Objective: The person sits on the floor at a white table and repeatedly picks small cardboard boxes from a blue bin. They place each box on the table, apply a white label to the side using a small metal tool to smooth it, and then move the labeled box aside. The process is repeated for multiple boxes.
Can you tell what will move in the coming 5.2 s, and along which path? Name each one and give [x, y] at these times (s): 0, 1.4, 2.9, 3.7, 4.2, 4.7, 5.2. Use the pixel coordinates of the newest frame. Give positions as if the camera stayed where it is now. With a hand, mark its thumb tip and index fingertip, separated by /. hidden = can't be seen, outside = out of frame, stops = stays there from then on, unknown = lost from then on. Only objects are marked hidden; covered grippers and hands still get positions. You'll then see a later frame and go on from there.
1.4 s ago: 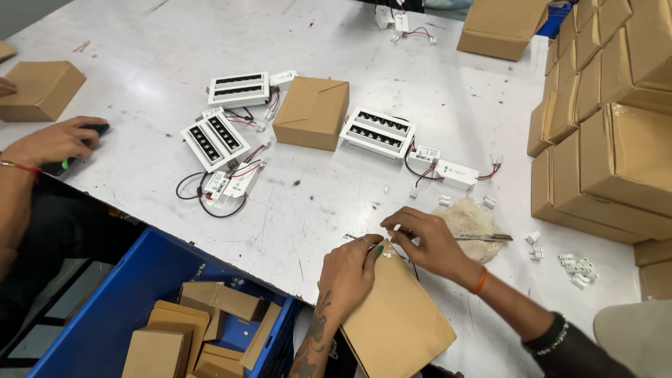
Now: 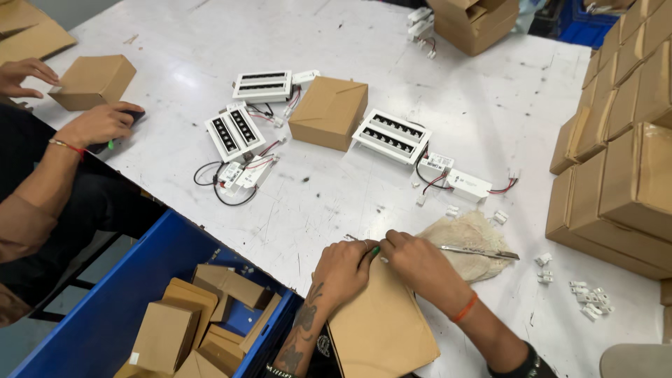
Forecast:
small brown cardboard box: [380, 318] [353, 271] hidden hidden hidden hidden [350, 250]
left hand: [373, 251]/[378, 248] [360, 263]/[357, 240] unknown
right hand: [394, 256]/[391, 251] [409, 250]/[406, 251] unknown

